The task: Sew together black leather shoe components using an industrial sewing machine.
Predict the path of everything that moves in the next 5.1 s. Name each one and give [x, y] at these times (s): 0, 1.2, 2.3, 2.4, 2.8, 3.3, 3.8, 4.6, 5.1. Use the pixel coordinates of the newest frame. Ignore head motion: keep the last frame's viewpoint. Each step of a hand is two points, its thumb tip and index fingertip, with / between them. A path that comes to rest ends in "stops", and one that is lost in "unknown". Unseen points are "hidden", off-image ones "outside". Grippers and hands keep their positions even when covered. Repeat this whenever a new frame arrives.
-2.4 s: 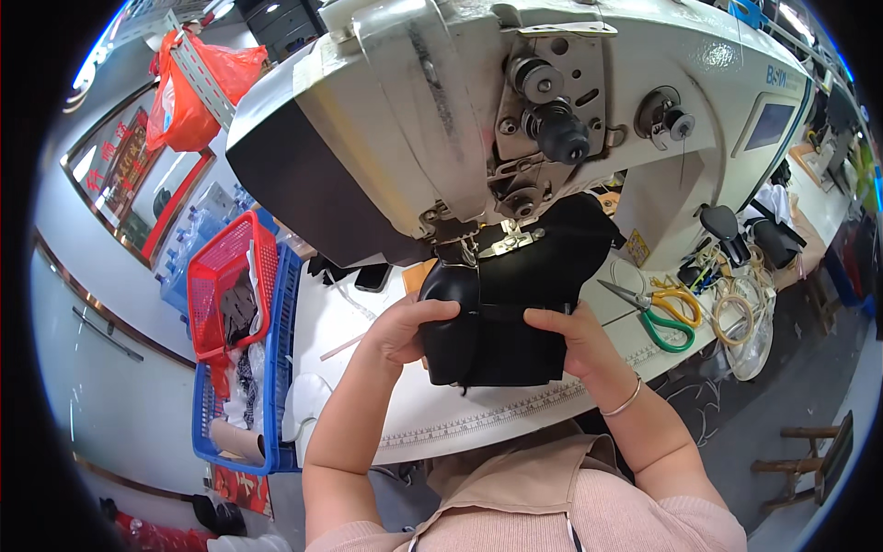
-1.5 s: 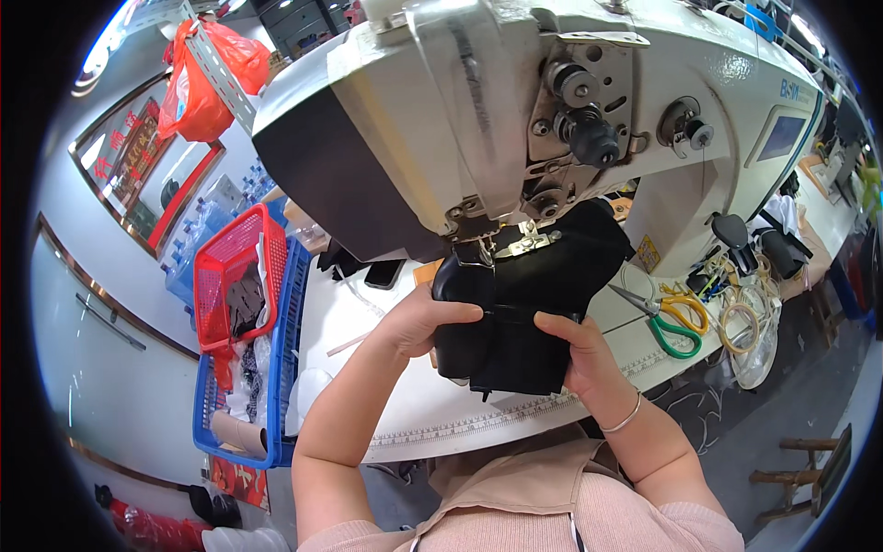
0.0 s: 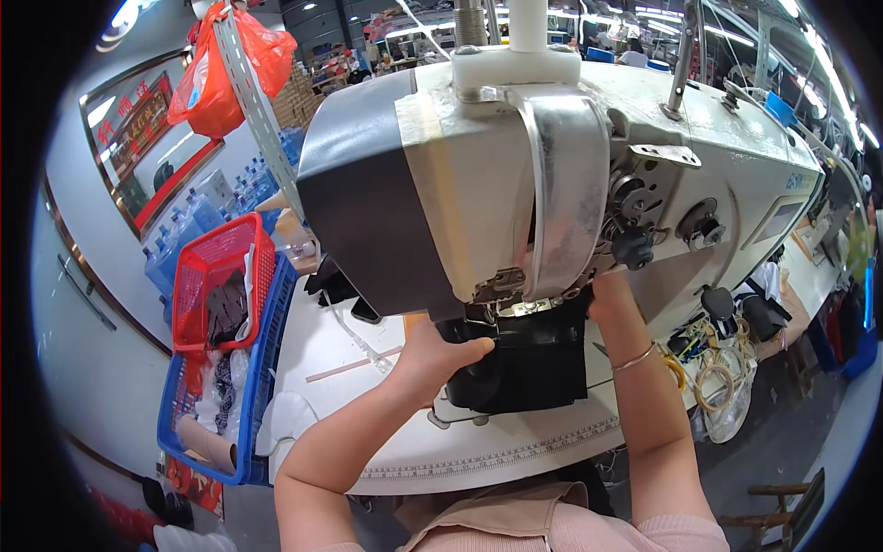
black leather shoe upper: [521, 359] [532, 350] [517, 344] [517, 344] [510, 337] [519, 333] [518, 336] [507, 335] [498, 339]
left hand: [487, 339]/[475, 313] [485, 343]/[453, 292] [482, 330]/[471, 294] [481, 329]/[472, 294] [439, 323]/[441, 305] [448, 338]/[457, 324] [459, 374]/[480, 367] [461, 362]/[480, 350] [456, 360]/[480, 342]
right hand: [584, 236]/[567, 232] [562, 305]/[561, 300] [553, 294]/[548, 272] [553, 295]/[547, 272] [560, 302]/[564, 282] [577, 307]/[571, 303] [573, 294]/[569, 293] [564, 288]/[560, 290] [567, 269]/[565, 276]

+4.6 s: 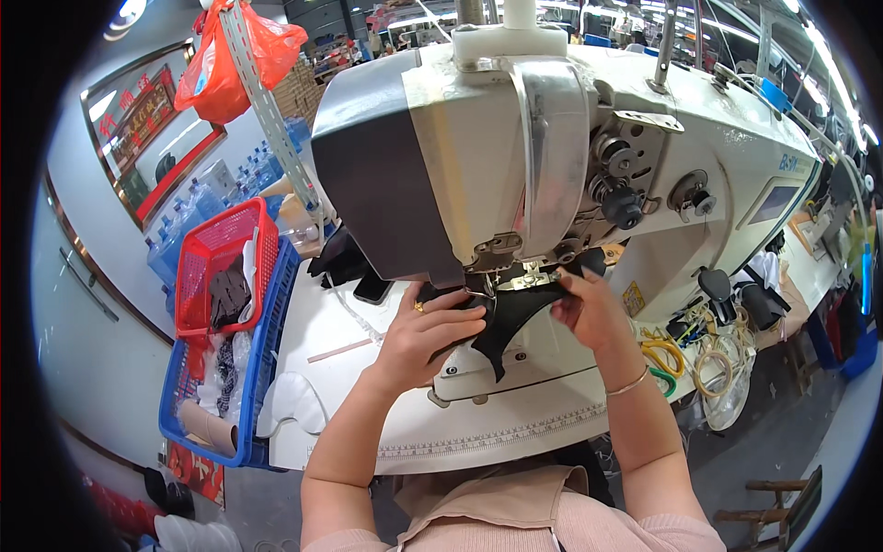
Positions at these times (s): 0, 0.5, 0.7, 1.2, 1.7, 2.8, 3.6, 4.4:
black leather shoe upper: [508, 312] [499, 317] [495, 318] [492, 325] [495, 314] [496, 315] [496, 309] [491, 302]
left hand: [462, 338]/[481, 325] [458, 336]/[482, 318] [442, 327]/[468, 311] [455, 324]/[468, 310] [456, 327]/[473, 306] [466, 339]/[481, 332] [476, 335]/[489, 326] [475, 316]/[483, 308]
right hand: [564, 268]/[560, 270] [568, 250]/[565, 257] [520, 332]/[521, 334] [510, 324]/[524, 304] [461, 388]/[467, 373] [530, 348]/[528, 338] [539, 333]/[535, 333] [550, 291]/[550, 293]

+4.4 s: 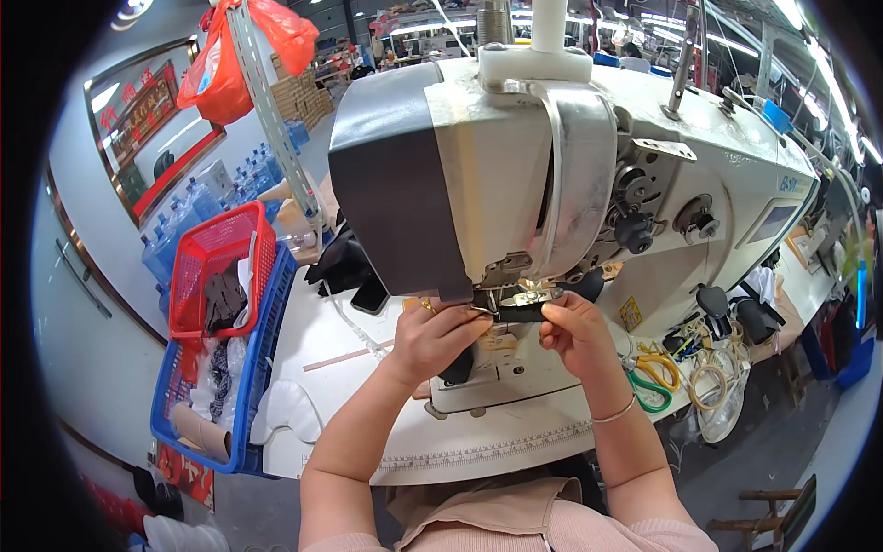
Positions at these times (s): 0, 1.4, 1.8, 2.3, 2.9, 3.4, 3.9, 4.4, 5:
black leather shoe upper: [490, 315] [365, 379] [395, 403] [426, 448] [553, 418] [519, 359] [512, 363] [510, 367] [512, 379]
left hand: [474, 329]/[483, 321] [334, 415]/[350, 385] [366, 437]/[388, 410] [433, 487]/[447, 458] [503, 410]/[506, 389] [488, 327]/[485, 310] [487, 328]/[490, 310] [492, 344]/[485, 319] [487, 351]/[489, 308]
right hand: [549, 305]/[548, 307] [428, 374]/[442, 321] [396, 378]/[407, 337] [504, 430]/[525, 363] [563, 369]/[564, 355] [535, 301]/[535, 266] [527, 306]/[527, 267] [604, 368]/[615, 346] [594, 397]/[593, 383]

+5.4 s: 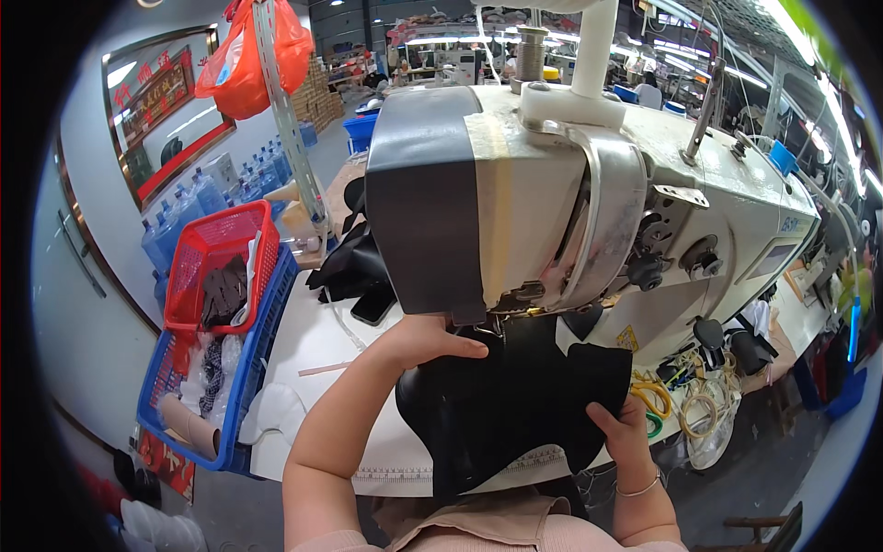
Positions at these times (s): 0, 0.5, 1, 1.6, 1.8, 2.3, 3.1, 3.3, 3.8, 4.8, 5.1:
black leather shoe upper: [508, 393] [510, 388] [514, 376] [518, 372] [519, 373] [521, 364] [514, 365] [511, 364] [510, 359] stops
left hand: [486, 353]/[488, 301] [484, 342]/[485, 304] [481, 331]/[479, 306] [477, 351]/[478, 313] [476, 351]/[477, 309] [479, 348]/[470, 308] [470, 375]/[473, 341] [470, 373]/[474, 339] [473, 360]/[471, 331] [476, 342]/[469, 319] [472, 332]/[463, 304]
right hand: [589, 408]/[588, 392] [595, 384]/[593, 369] [605, 346]/[601, 335] [534, 420]/[530, 420] [547, 397]/[535, 378] [561, 381]/[557, 367] [563, 396]/[562, 373] [561, 387]/[563, 366] [566, 357]/[567, 335] [563, 327]/[559, 316] [561, 311]/[559, 304]

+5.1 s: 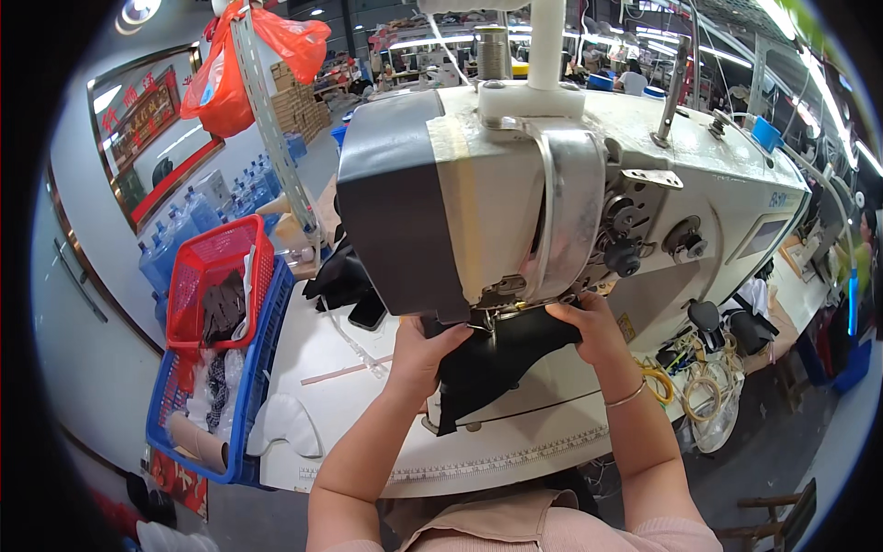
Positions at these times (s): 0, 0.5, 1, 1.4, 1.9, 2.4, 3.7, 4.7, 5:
black leather shoe upper: [499, 352] [490, 354] [484, 355] [483, 351] [474, 353] [466, 353] [451, 341] [430, 336] [428, 335]
left hand: [466, 330]/[455, 303] [470, 354]/[470, 331] [471, 343]/[467, 321] [470, 338]/[463, 320] [467, 327]/[460, 311] [461, 326]/[462, 326] [466, 354]/[465, 337] [463, 336]/[458, 320] [463, 332]/[457, 317]
right hand: [553, 303]/[550, 296] [533, 360]/[525, 351] [538, 346]/[528, 338] [542, 331]/[525, 318] [523, 353]/[512, 341] [522, 358]/[513, 349] [532, 375]/[527, 369] [536, 347]/[530, 340] [535, 345]/[527, 336]

